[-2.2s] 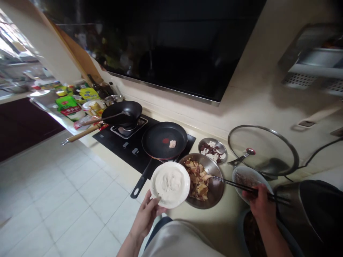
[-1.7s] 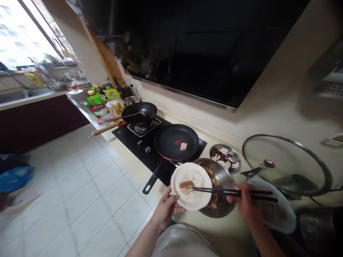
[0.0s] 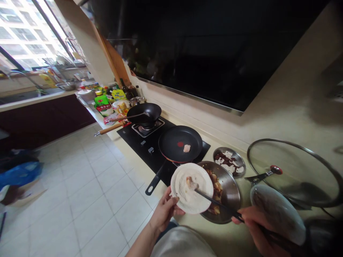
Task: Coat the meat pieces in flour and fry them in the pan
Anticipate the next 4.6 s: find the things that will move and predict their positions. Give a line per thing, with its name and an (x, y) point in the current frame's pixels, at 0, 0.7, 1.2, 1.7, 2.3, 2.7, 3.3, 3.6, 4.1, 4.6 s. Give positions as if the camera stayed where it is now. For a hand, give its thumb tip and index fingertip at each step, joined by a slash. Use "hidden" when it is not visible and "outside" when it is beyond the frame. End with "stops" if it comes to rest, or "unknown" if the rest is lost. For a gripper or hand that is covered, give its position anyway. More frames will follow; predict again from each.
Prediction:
white bowl of flour: (192, 188) (190, 185) (190, 182) (188, 180) (186, 175) (183, 174) (163, 185) (154, 179) (153, 178) (165, 180)
pair of black chopsticks: (241, 217) (235, 210) (236, 209) (233, 196) (226, 180) (222, 161) (195, 149) (191, 163) (193, 168) (212, 191)
slice of meat: (191, 183) (185, 187) (185, 185) (184, 183) (185, 175) (182, 155) (180, 143) (181, 147) stops
left hand: (181, 196)/(180, 185) (179, 195)/(178, 183) (179, 191)/(177, 181) (177, 189)/(175, 180) (176, 184)/(174, 176) (174, 182)/(172, 175) (145, 190)/(148, 179) (138, 183)/(142, 173) (138, 181)/(143, 172) (152, 187)/(154, 175)
right hand: (247, 216)/(242, 220) (235, 209)/(229, 211) (237, 209)/(231, 211) (230, 191)/(228, 197) (228, 174)/(225, 181) (221, 153)/(218, 157) (193, 144)/(192, 148) (184, 153)/(184, 159) (186, 156)/(185, 159) unknown

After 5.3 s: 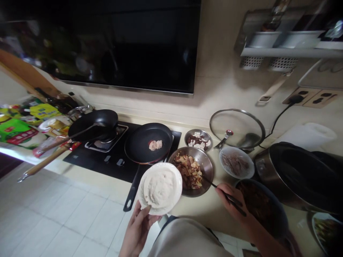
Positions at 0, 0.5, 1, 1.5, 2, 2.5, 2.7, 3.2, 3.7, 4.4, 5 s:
white bowl of flour: (160, 188) (163, 183) (173, 177) (171, 176) (169, 174) (171, 177) (173, 180) (174, 181) (174, 182) (171, 178) (153, 173)
pair of black chopsticks: (224, 193) (232, 181) (220, 168) (210, 184) (214, 175) (212, 173) (209, 164) (206, 169) (210, 162) (207, 167) (189, 148)
slice of meat: hidden hidden (177, 162) (171, 174) (169, 172) (169, 175) (170, 173) (170, 175) (170, 174) (171, 172) (153, 156)
left hand: (153, 206)/(148, 192) (156, 198)/(151, 188) (163, 188)/(162, 181) (161, 188)/(160, 180) (159, 187)/(158, 178) (161, 189)/(160, 180) (161, 192)/(161, 181) (162, 193)/(162, 183) (161, 194)/(161, 182) (160, 190)/(159, 180) (140, 186)/(141, 177)
right hand: (216, 189)/(216, 195) (232, 176)/(229, 180) (226, 162)/(220, 169) (213, 185)/(209, 185) (216, 171)/(213, 174) (215, 165)/(212, 171) (211, 157)/(209, 161) (207, 161)/(206, 165) (214, 155)/(212, 159) (210, 163)/(207, 167) (190, 141)/(187, 148)

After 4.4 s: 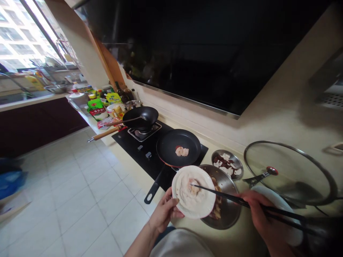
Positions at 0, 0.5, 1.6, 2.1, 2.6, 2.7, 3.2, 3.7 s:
white bowl of flour: (193, 192) (179, 179) hidden hidden (135, 180) (138, 179) (160, 185) (167, 213)
pair of black chopsticks: (244, 202) (228, 172) (193, 144) (192, 142) (195, 149) (216, 159) (238, 206) (233, 192)
slice of meat: (193, 186) (182, 162) (172, 151) stops
left hand: (181, 199)/(180, 188) (166, 187)/(167, 177) unknown
right hand: (249, 200)/(243, 202) (232, 165)/(225, 170) (192, 137)/(193, 142) (191, 136)/(192, 141) (197, 145)/(196, 149) (213, 154)/(211, 157) (242, 204)/(239, 206) (239, 185)/(235, 189)

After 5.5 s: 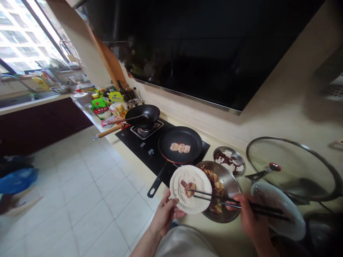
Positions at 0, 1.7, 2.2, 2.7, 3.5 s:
pair of black chopsticks: (236, 203) hidden (213, 210) (203, 208) hidden
slice of meat: (189, 188) hidden (186, 182) (186, 181) hidden

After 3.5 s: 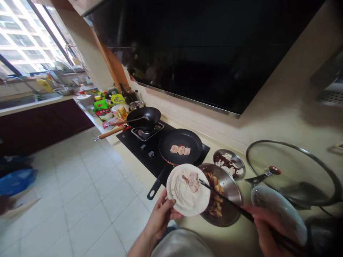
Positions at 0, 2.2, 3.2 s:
pair of black chopsticks: hidden (228, 210) (240, 206)

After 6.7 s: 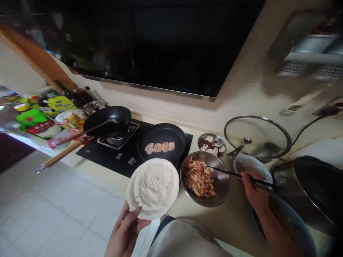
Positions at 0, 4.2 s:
white bowl of flour: (153, 188) (179, 186)
pair of black chopsticks: (241, 178) (202, 206)
left hand: (143, 210)/(138, 194) (171, 202)/(165, 189)
right hand: (243, 173)/(240, 176) (225, 226)/(219, 225)

